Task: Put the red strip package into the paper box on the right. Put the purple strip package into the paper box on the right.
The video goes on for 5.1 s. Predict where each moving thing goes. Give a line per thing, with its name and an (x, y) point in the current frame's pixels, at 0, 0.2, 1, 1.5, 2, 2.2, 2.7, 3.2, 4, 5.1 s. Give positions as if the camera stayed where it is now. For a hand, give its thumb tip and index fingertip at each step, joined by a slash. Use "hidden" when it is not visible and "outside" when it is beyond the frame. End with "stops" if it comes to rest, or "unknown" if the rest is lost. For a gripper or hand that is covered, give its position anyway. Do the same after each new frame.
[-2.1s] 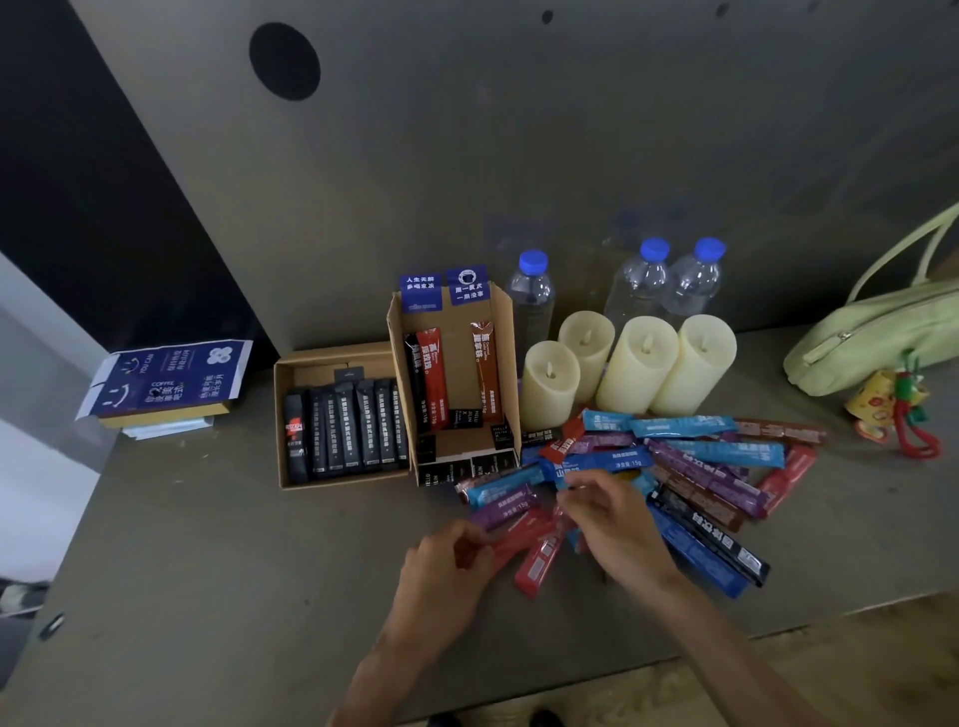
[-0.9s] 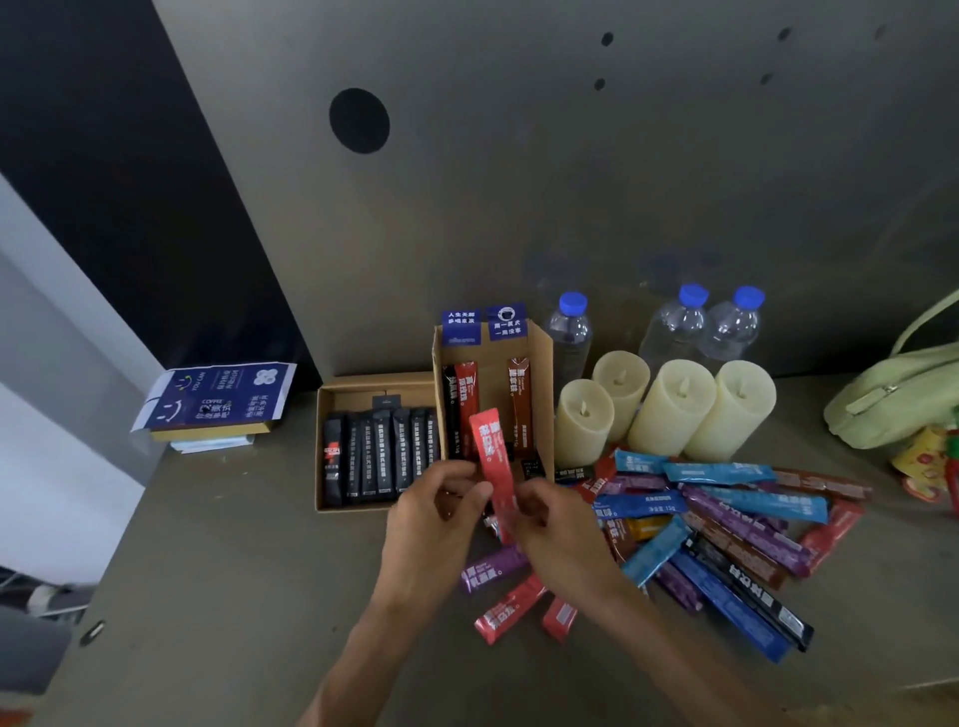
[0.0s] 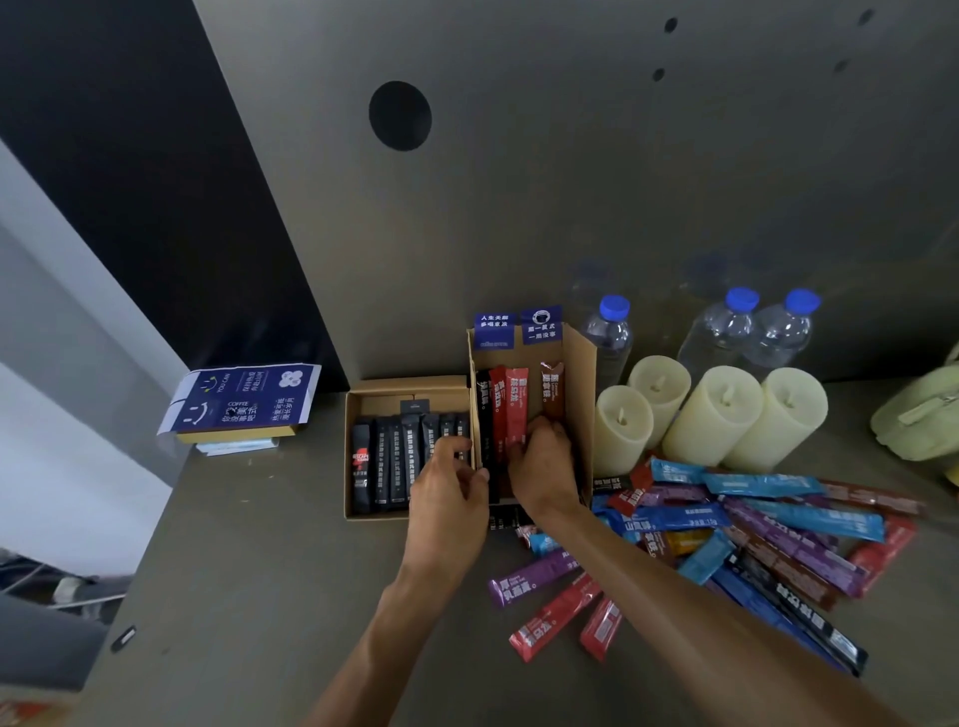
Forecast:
purple strip package: (533, 577) (533, 577) (533, 577) (533, 577) (547, 600) (583, 602) (571, 548) (569, 494) (573, 465) (548, 401)
left hand: (482, 468)/(473, 439) (484, 468)/(473, 439) (480, 485)/(470, 460) (520, 582)/(521, 554) (509, 615)/(512, 621) (531, 618)/(533, 618) (574, 562)/(584, 564) (546, 499)/(553, 502) (532, 458)/(545, 444) (509, 359)/(535, 378)
right hand: (516, 442)/(521, 431) (518, 441)/(525, 422) (521, 446)/(527, 425) (587, 555)/(580, 533) (624, 578)/(618, 570) (617, 550)/(604, 600) (611, 593)/(600, 557) (592, 546)/(572, 549) (569, 510)/(565, 510) (534, 445)/(538, 431)

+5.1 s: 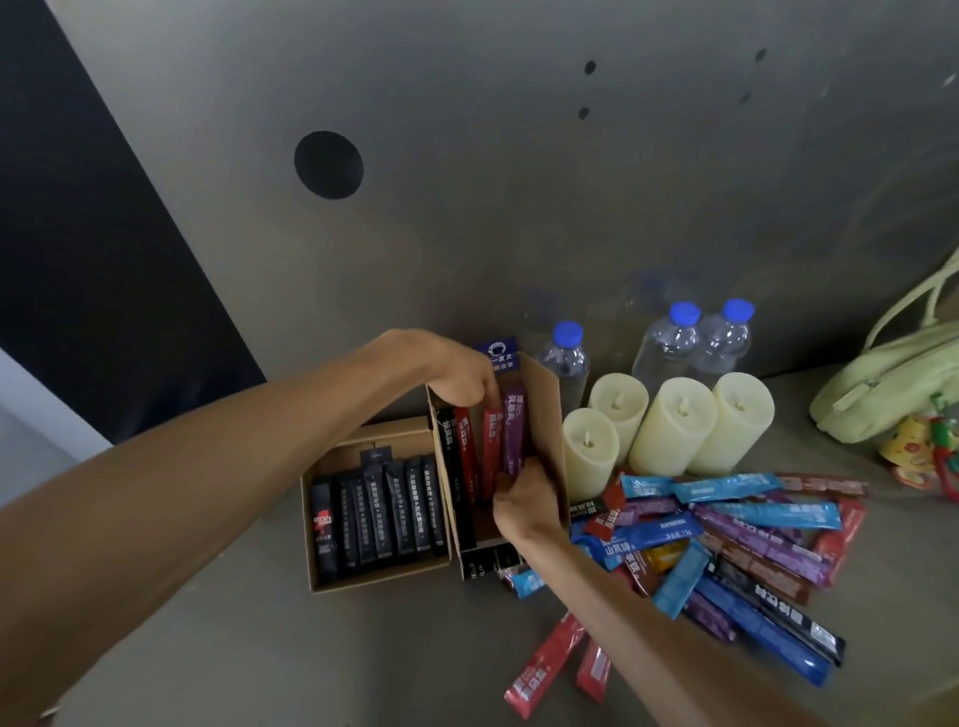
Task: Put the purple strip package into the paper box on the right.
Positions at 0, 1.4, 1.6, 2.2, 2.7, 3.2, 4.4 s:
left hand: (470, 397)/(498, 412) (472, 446)/(513, 420) (498, 502)/(522, 456) (504, 475)/(511, 471) (500, 471)/(492, 460) (493, 494)/(480, 467) (531, 555)/(542, 547)
right hand: (505, 481)/(507, 464) (496, 530)/(492, 468) (484, 528)/(490, 462) (555, 507)/(576, 505) (555, 508)/(569, 520) (555, 508)/(565, 518) (579, 532)/(579, 529)

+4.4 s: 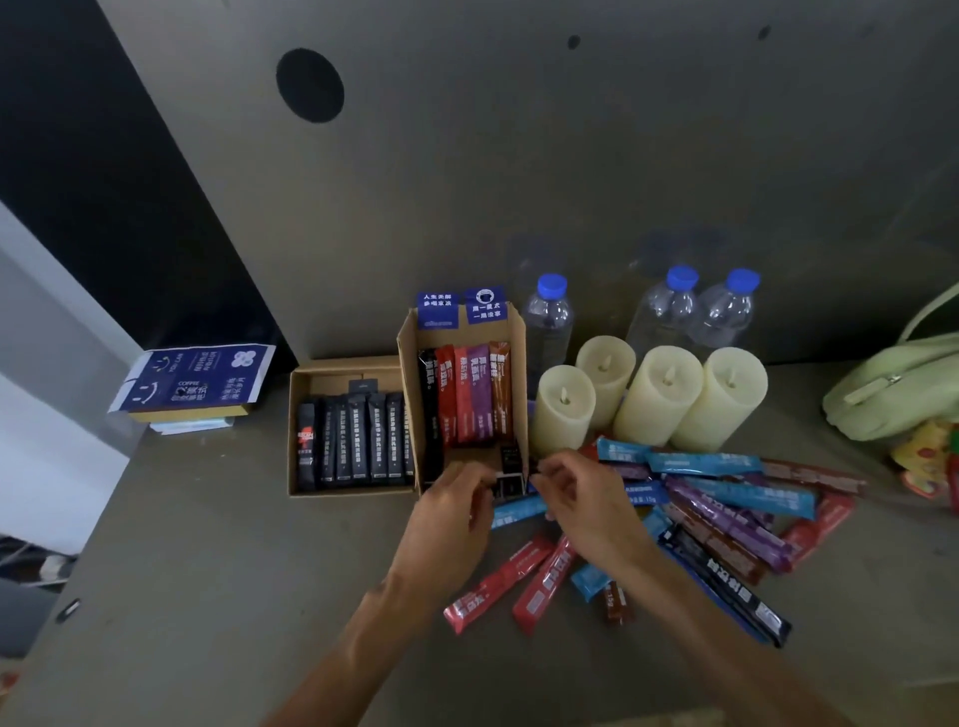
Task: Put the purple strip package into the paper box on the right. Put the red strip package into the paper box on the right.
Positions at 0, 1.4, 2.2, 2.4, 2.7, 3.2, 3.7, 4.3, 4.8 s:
red strip package: (498, 585) (473, 501) (497, 393) stops
red strip package: (545, 582) (545, 582) (545, 582) (545, 582) (545, 582) (545, 582) (560, 569) (544, 564) (539, 540)
left hand: (484, 493)/(495, 487) (485, 530)/(491, 529) (494, 424)/(498, 415) (500, 414)/(494, 411) (499, 424)/(497, 420) (500, 428)/(499, 423) (551, 586)/(530, 591) (538, 535)/(551, 559) (549, 534)/(545, 530)
right hand: (534, 479)/(535, 477) (503, 552)/(493, 549) (528, 489)/(525, 485) (535, 482)/(528, 488) (532, 478)/(526, 486) (544, 479)/(536, 487) (611, 538)/(602, 539) (560, 575)/(556, 558) (537, 582)/(541, 602)

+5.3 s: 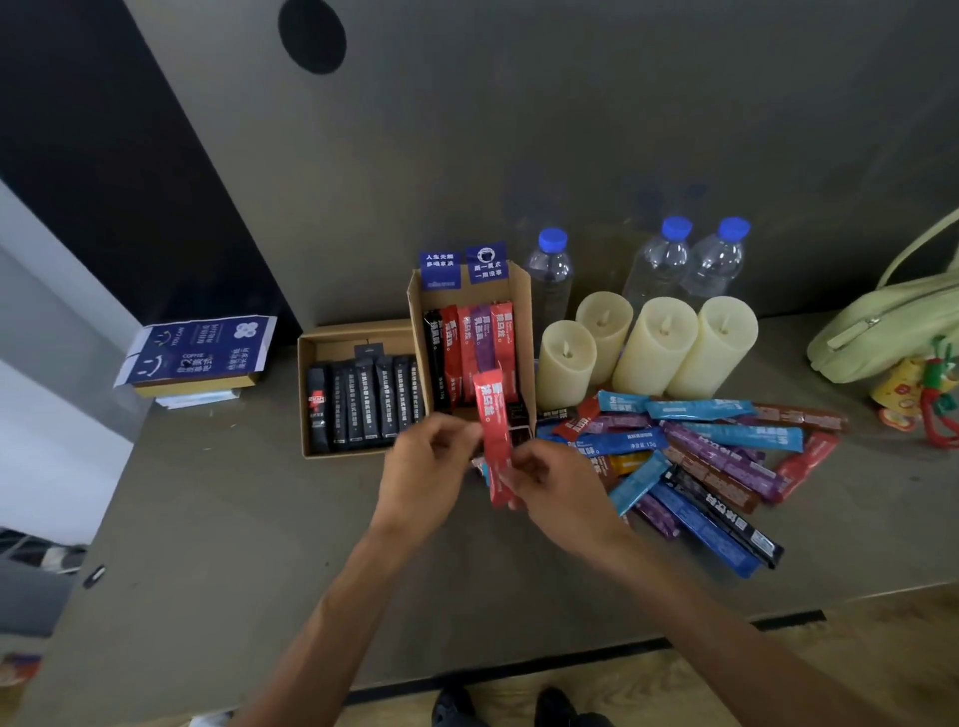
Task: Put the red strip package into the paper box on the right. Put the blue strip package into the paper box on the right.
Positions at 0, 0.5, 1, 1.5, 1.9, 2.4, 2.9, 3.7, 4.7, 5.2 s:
red strip package: (496, 438) (442, 362) (439, 356) stops
light blue strip package: (638, 483) (638, 483) (638, 483) (638, 483) (638, 483) (638, 483) (638, 483) (658, 474) (552, 426) (477, 338)
left hand: (475, 427)/(476, 435) (426, 388)/(422, 383) (423, 390)/(421, 387) (423, 390)/(421, 387) (421, 399)/(420, 397) (421, 406)/(418, 399) (484, 466)/(483, 470) (610, 477)/(618, 485) (555, 452)/(558, 452) (478, 370)/(466, 349)
right hand: (501, 467)/(504, 481) (452, 397)/(452, 389) (454, 387)/(450, 388) (451, 387)/(452, 379) (464, 383)/(452, 389) (454, 383)/(448, 385) (524, 459)/(523, 458) (662, 497)/(661, 458) (578, 474)/(581, 465) (548, 446)/(544, 439)

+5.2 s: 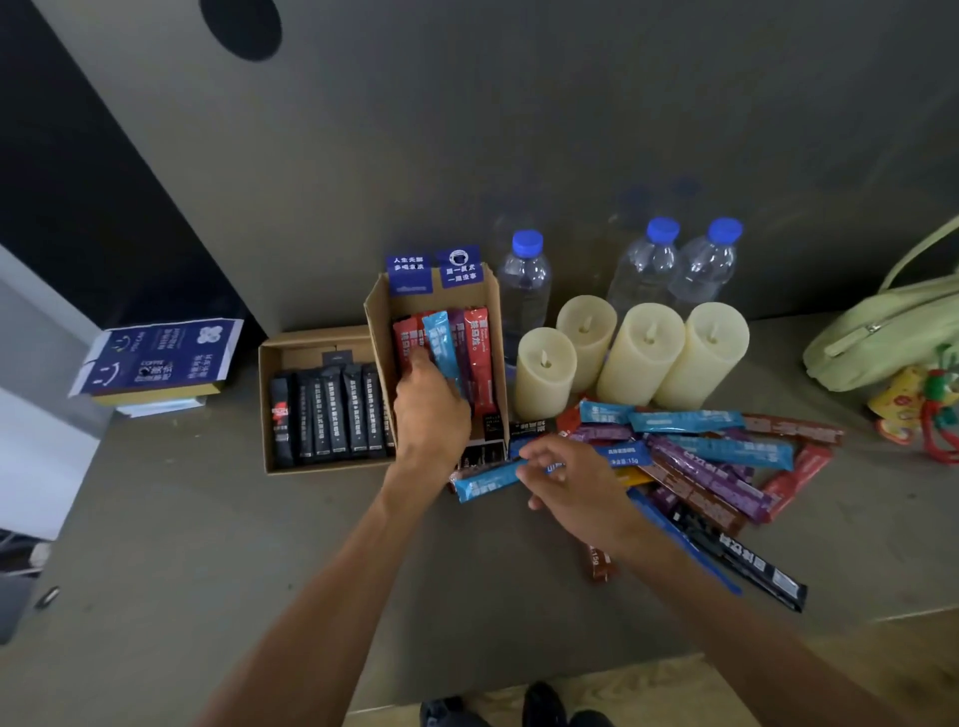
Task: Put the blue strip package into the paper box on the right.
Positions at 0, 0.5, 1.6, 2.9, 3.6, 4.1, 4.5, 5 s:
light blue strip package: (490, 480) (490, 480) (490, 480) (504, 500) (473, 500) (487, 464) (461, 351) (449, 357)
left hand: (449, 382)/(437, 359) (445, 389)/(422, 350) (445, 403)/(445, 370) (456, 521)/(462, 520) (438, 467)/(432, 438) (473, 476)/(473, 478) (452, 371)/(451, 367) (445, 383)/(430, 365)
right hand: (521, 465)/(518, 456) (509, 452)/(511, 451) (507, 445)/(508, 447) (524, 523)/(524, 483) (474, 526)/(471, 535) (484, 500)/(484, 489) (511, 455)/(513, 452) (505, 448)/(510, 454)

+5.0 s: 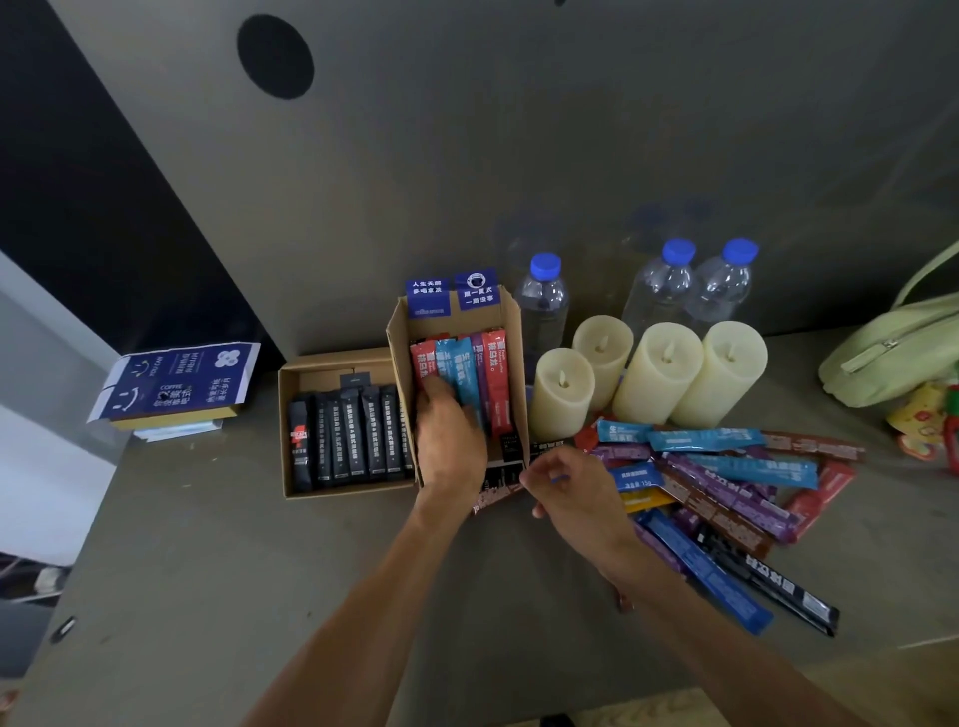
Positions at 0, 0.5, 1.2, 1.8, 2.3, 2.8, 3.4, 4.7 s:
dark blue strip package: (709, 571) (709, 571) (709, 571) (709, 571) (758, 577) (818, 550) (712, 528) (479, 367)
left hand: (464, 405)/(449, 387) (470, 435)/(463, 392) (472, 431)/(464, 396) (592, 523)/(593, 517) (673, 575)/(686, 533) (735, 570)/(726, 570) (656, 550)/(664, 544) (481, 428)/(485, 404)
right hand: (526, 470)/(531, 476) (527, 467)/(532, 474) (525, 469)/(532, 476) (691, 562)/(695, 570) (740, 586)/(727, 575) (838, 509)/(813, 532) (710, 481)/(709, 496) (526, 464)/(524, 461)

